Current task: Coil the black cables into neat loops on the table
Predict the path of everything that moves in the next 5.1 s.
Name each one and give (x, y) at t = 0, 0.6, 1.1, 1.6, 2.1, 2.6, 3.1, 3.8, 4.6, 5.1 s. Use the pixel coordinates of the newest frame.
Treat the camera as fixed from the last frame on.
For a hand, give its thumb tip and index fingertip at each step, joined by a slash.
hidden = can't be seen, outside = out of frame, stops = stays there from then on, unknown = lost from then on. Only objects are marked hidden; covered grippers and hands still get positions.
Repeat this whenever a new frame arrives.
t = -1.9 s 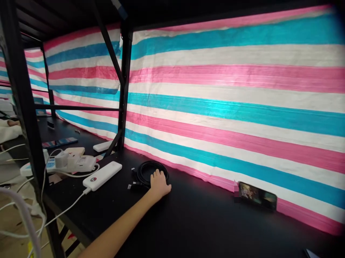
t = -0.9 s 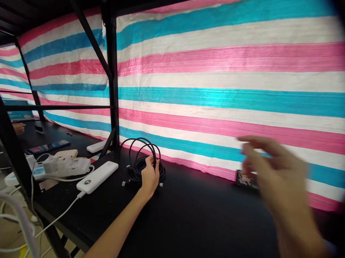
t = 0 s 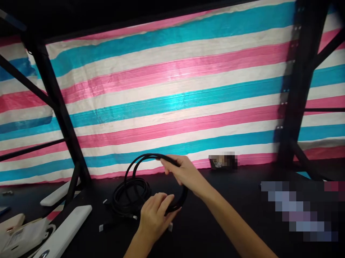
black HDMI cable: (156, 181) (178, 184) (166, 191) (184, 177) (187, 175) (180, 188) (170, 196) (174, 195) (194, 176) (190, 171)
left hand: (173, 204)/(172, 196) (155, 185)/(168, 194) (147, 180)/(146, 194) (136, 178)/(137, 183) (155, 183)/(158, 185) (151, 181)/(164, 190) (156, 182)/(158, 194) (151, 181)/(166, 189) (146, 180)/(153, 180) (142, 180)/(150, 178)
right hand: (161, 159)/(159, 167) (174, 159)/(170, 155) (168, 164)/(166, 164) (205, 135)/(199, 144) (206, 140)/(196, 133) (177, 156)/(172, 155) (173, 166)/(171, 162) (168, 173)/(167, 177) (235, 126)/(221, 124) (229, 125)/(215, 122)

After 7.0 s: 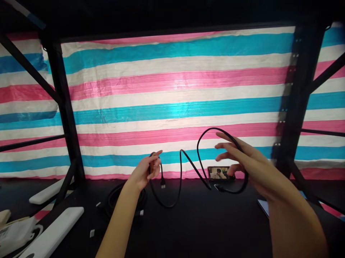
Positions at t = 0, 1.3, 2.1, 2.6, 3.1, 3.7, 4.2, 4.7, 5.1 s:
black HDMI cable: (194, 166) (172, 192) (170, 175) (179, 156) (175, 156) (175, 166) (178, 165) (189, 147) (173, 150)
left hand: (160, 155)/(163, 152) (176, 157)/(179, 162) (161, 151)/(148, 165) (161, 149)/(153, 163) (159, 159)/(157, 172) (160, 151)/(149, 164) (162, 151)/(151, 166) (166, 155)/(164, 156) (157, 152)/(154, 156)
right hand: (223, 142)/(216, 133) (165, 175)/(167, 174) (180, 155)/(183, 163) (193, 150)/(207, 165) (186, 154)/(199, 169) (188, 149)/(191, 150) (197, 146)/(213, 164) (209, 145)/(220, 169) (188, 148)/(200, 162)

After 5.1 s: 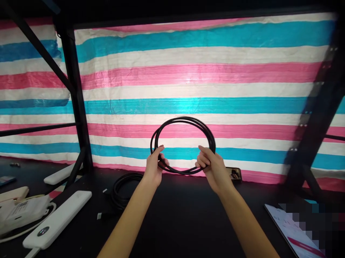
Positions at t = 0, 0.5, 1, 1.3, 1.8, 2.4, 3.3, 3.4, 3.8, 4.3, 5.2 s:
black HDMI cable: (183, 145) (187, 166) (181, 180) (183, 168) (190, 167) (186, 175) (194, 151) (193, 150) (191, 155) (188, 169) (187, 180)
left hand: (165, 146)/(162, 150) (171, 150)/(171, 156) (179, 156)/(167, 160) (167, 142)/(161, 156) (167, 141)/(168, 148) (179, 153)/(180, 149) (172, 146)/(162, 144) (172, 146)/(170, 148) (176, 148)/(163, 162) (164, 140)/(164, 163) (180, 152)/(169, 167)
right hand: (200, 145)/(212, 160) (202, 144)/(199, 144) (185, 156)/(183, 154) (204, 142)/(196, 152) (214, 138)/(207, 149) (201, 143)/(200, 159) (226, 142)/(217, 144) (226, 144)/(217, 147) (219, 137)/(211, 133) (202, 145)/(196, 138) (191, 154)/(186, 156)

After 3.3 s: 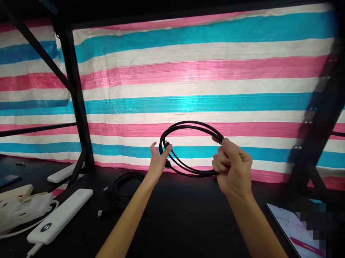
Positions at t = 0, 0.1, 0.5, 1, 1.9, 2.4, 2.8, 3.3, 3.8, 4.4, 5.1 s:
black HDMI cable: (192, 149) (191, 149) (189, 153) (186, 167) (184, 179) (183, 181) (176, 167) (183, 158) (183, 151) (181, 153) (186, 174)
left hand: (170, 145)/(161, 143) (170, 145)/(168, 147) (173, 146)/(161, 160) (161, 138)/(161, 161) (177, 150)/(167, 165) (183, 156)/(161, 166) (160, 138)/(146, 155) (160, 135)/(150, 156) (157, 140)/(152, 160) (161, 137)/(154, 163) (165, 138)/(173, 158)
right hand: (223, 139)/(214, 142) (222, 141)/(214, 145) (217, 135)/(209, 131) (199, 143)/(194, 137) (188, 153)/(184, 154) (183, 156)/(180, 159) (194, 143)/(186, 140) (216, 139)/(199, 147) (201, 148)/(207, 175) (206, 139)/(203, 148) (204, 140)/(206, 150)

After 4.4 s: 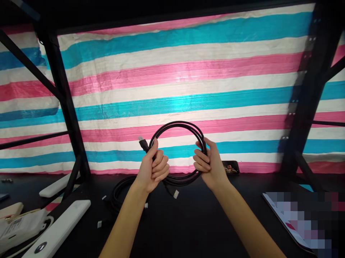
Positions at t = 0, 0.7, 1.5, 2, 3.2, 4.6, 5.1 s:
black HDMI cable: (178, 153) (184, 174) (178, 153) (171, 153) (175, 136) (187, 159) (191, 161)
left hand: (157, 139)/(152, 166) (160, 140)/(170, 160) (158, 145)/(149, 163) (153, 155)/(149, 169) (176, 147)/(177, 161) (158, 141)/(161, 153) (161, 144)/(165, 156)
right hand: (200, 138)/(198, 147) (198, 140)/(201, 148) (204, 139)/(208, 155) (179, 156)/(172, 160) (190, 146)/(188, 154) (202, 143)/(214, 158) (203, 143)/(213, 154)

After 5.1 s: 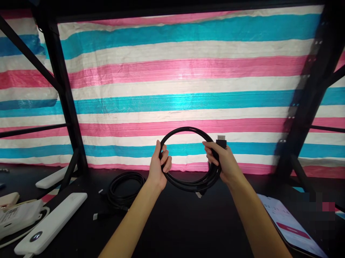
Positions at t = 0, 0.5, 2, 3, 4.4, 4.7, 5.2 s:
black HDMI cable: (190, 159) (183, 157) (181, 161) (178, 188) (175, 185) stops
left hand: (160, 140)/(164, 153) (163, 141)/(166, 153) (163, 165)/(167, 162) (171, 198)/(162, 185) (170, 185)/(162, 181) (164, 183)/(162, 179) (137, 172)/(130, 168)
right hand: (202, 141)/(212, 153) (199, 142)/(205, 154) (192, 146)/(193, 141) (180, 182)/(181, 171) (182, 201)/(173, 194) (182, 201)/(174, 196) (179, 183)/(175, 179)

